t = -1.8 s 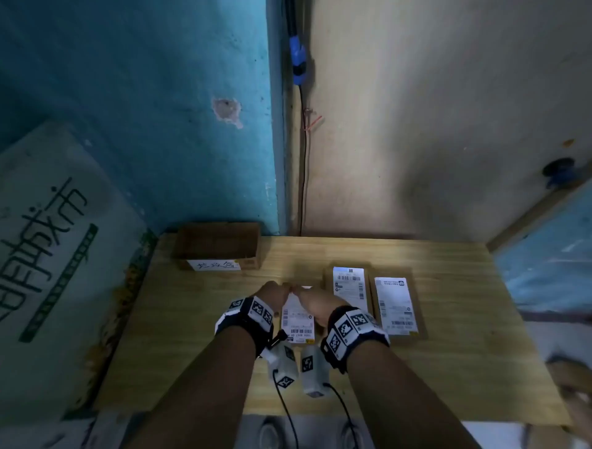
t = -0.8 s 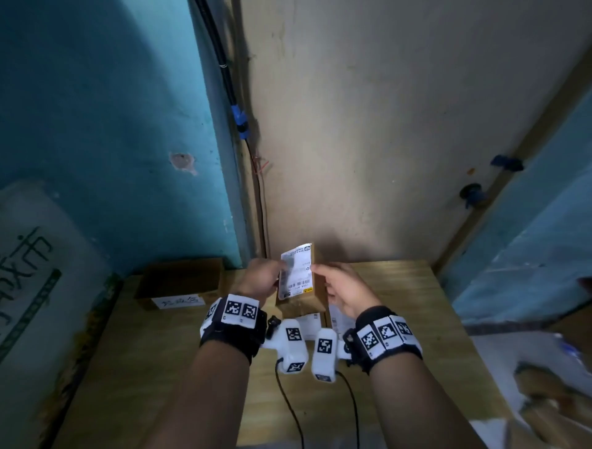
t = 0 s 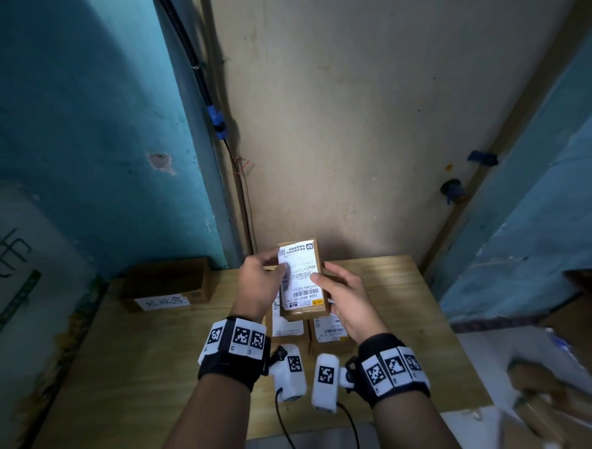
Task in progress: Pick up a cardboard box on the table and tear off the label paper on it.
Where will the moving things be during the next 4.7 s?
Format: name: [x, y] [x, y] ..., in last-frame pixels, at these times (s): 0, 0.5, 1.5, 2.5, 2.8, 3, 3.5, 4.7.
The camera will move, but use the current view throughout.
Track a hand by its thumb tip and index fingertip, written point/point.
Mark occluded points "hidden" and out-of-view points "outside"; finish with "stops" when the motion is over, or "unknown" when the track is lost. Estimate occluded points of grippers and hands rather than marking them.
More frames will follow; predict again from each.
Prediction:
small cardboard box with white shipping label: [302, 279] [298, 281] [296, 286] [292, 286] [290, 286] [289, 287] [295, 292] [296, 291]
left hand: [283, 261]/[286, 248] [277, 262]/[276, 253] [266, 255]/[272, 260] [265, 257]/[265, 250] [262, 257]/[266, 260] [260, 258]/[265, 262] [266, 261]/[272, 266] [268, 264]/[272, 268]
right hand: [311, 277]/[320, 262] [305, 282]/[314, 264] [305, 288]/[312, 268] [300, 285]/[308, 266] [298, 284]/[304, 267] [297, 286]/[303, 270] [304, 286]/[310, 274] [307, 289]/[307, 274]

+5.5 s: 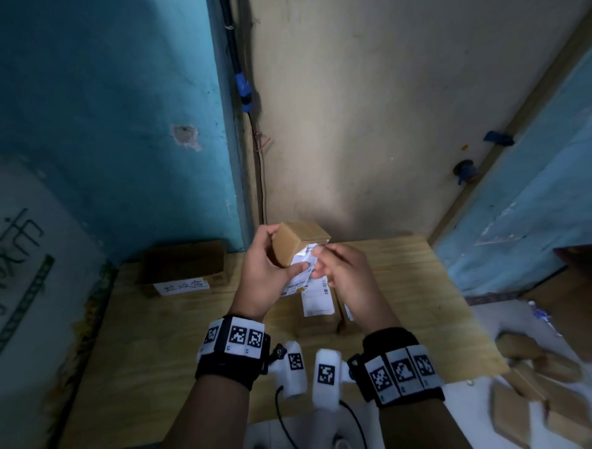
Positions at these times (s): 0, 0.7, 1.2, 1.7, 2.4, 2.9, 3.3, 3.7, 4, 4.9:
small cardboard box with white shipping label: [301, 253] [298, 263] [286, 264] [280, 258] [279, 257] [276, 255] [276, 254] [273, 258] [267, 258] [269, 265]
left hand: [310, 266]/[288, 232] [313, 270]/[293, 234] [302, 272]/[279, 234] [289, 266]/[267, 222] [282, 264]/[261, 225] [277, 265]/[256, 226] [278, 262]/[255, 225] [274, 264]/[252, 228] [269, 266]/[247, 229] [270, 271]/[247, 232]
right hand: [317, 248]/[314, 255] [310, 254]/[303, 269] [299, 257]/[291, 272] [288, 246]/[279, 261] [289, 250]/[279, 263] [289, 251]/[277, 259] [287, 250]/[275, 257] [286, 254]/[273, 260] [279, 254]/[265, 263] [279, 259]/[273, 280]

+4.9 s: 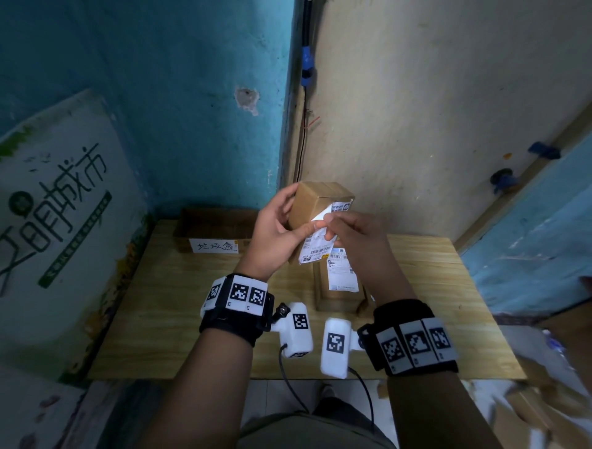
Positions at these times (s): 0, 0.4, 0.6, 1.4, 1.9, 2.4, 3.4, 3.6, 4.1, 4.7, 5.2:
small cardboard box with white shipping label: [318, 221] [317, 218] [318, 217] [338, 212] [358, 212] [396, 225] [425, 225] [422, 223] [417, 226] [412, 228] [409, 230]
left hand: [319, 227]/[299, 191] [323, 223]/[302, 185] [322, 223]/[303, 186] [340, 220]/[318, 185] [362, 215]/[337, 184] [404, 231]/[379, 200] [426, 232]/[405, 199] [422, 229]/[402, 196] [417, 232]/[398, 200] [415, 235]/[396, 206] [413, 233]/[395, 208]
right hand: [329, 216]/[322, 234] [329, 215]/[332, 239] [330, 214]/[328, 236] [350, 207]/[338, 213] [371, 201]/[365, 200] [411, 219]/[403, 224] [435, 221]/[441, 228] [432, 217]/[438, 222] [425, 219]/[426, 222] [423, 221]/[422, 225] [419, 223]/[416, 222]

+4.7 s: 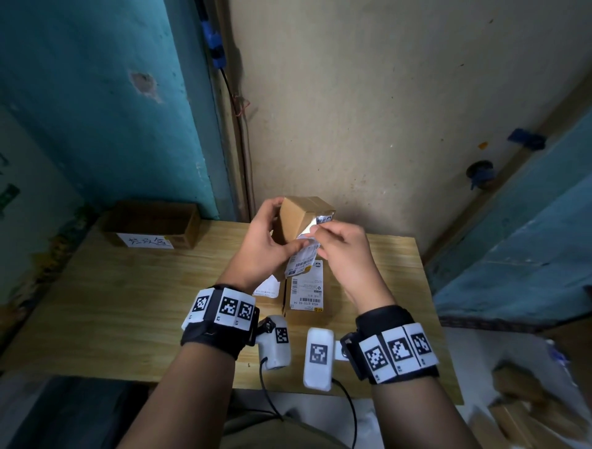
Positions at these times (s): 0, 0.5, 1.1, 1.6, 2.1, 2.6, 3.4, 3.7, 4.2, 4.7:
small cardboard box with white shipping label: [302, 234] [300, 236] [302, 239] [308, 243] [316, 247] [317, 253] [310, 258] [309, 261] [309, 267] [300, 270]
left hand: [307, 243]/[291, 208] [306, 240]/[292, 209] [307, 242]/[298, 207] [315, 246]/[311, 207] [322, 248]/[316, 215] [323, 254]/[318, 222] [318, 268]/[307, 235] [318, 274]/[307, 238] [319, 282]/[307, 244] [311, 284]/[296, 245]
right hand: [312, 228]/[306, 233] [308, 230]/[305, 228] [312, 229]/[309, 229] [319, 233]/[315, 234] [329, 235]/[323, 236] [330, 240]/[323, 242] [322, 244]/[320, 247] [321, 248]/[317, 249] [322, 254]/[317, 255] [311, 255]/[308, 259]

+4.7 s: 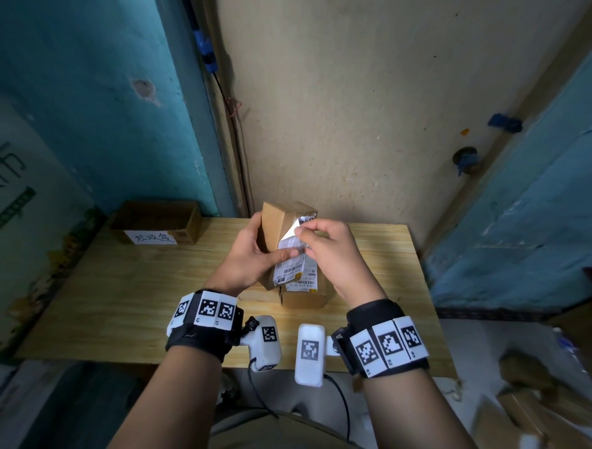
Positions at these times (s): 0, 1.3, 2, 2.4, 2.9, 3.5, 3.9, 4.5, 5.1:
small cardboard box with white shipping label: [287, 242] [262, 236] [234, 238] [199, 246] [188, 243] [191, 232] [191, 235] [180, 237] [177, 237]
left hand: [297, 254]/[284, 222] [272, 249]/[262, 214] [240, 254]/[238, 220] [205, 262]/[205, 228] [196, 259]/[197, 223] [201, 246]/[199, 211] [198, 249]/[196, 215] [188, 251]/[187, 217] [187, 251]/[183, 216]
right hand: [295, 227]/[292, 230] [281, 226]/[265, 230] [237, 225]/[241, 242] [198, 236]/[211, 253] [195, 235]/[174, 248] [199, 224]/[186, 242] [199, 227]/[186, 240] [191, 229]/[169, 244] [189, 229]/[170, 245]

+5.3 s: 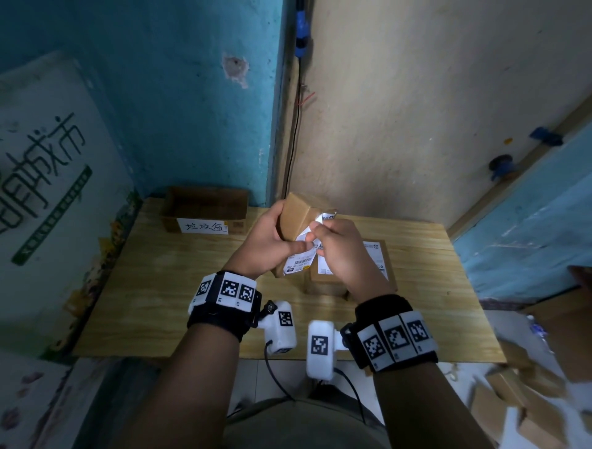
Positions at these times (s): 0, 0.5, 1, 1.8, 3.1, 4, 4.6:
small cardboard box with white shipping label: [302, 232] [303, 230] [297, 229] [291, 230] [287, 241] [279, 245] [278, 243]
left hand: [312, 245]/[305, 211] [313, 244]/[305, 209] [305, 241]/[297, 206] [302, 233]/[286, 204] [304, 241]/[284, 212] [296, 246]/[275, 216] [290, 244]/[271, 215]
right hand: [312, 225]/[303, 241] [313, 225]/[306, 241] [307, 222]/[300, 239] [299, 221]/[294, 242] [294, 230]/[292, 253] [287, 235]/[284, 259] [285, 231]/[282, 255]

